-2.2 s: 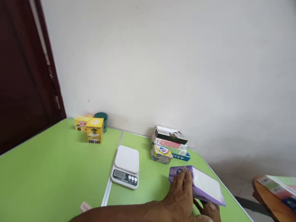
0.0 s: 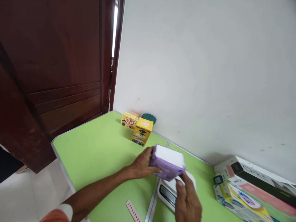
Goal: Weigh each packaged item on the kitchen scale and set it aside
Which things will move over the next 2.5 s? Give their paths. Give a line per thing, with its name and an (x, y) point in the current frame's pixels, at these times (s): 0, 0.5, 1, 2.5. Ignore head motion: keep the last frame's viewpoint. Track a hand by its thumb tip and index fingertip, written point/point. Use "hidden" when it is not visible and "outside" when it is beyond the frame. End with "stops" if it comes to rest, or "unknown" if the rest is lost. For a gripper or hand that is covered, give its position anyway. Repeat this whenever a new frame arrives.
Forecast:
purple tissue pack: (168, 163) (125, 128) (129, 125) (129, 125)
left hand: (163, 175)/(158, 150) (124, 131)/(122, 123) (127, 131)/(123, 120) unknown

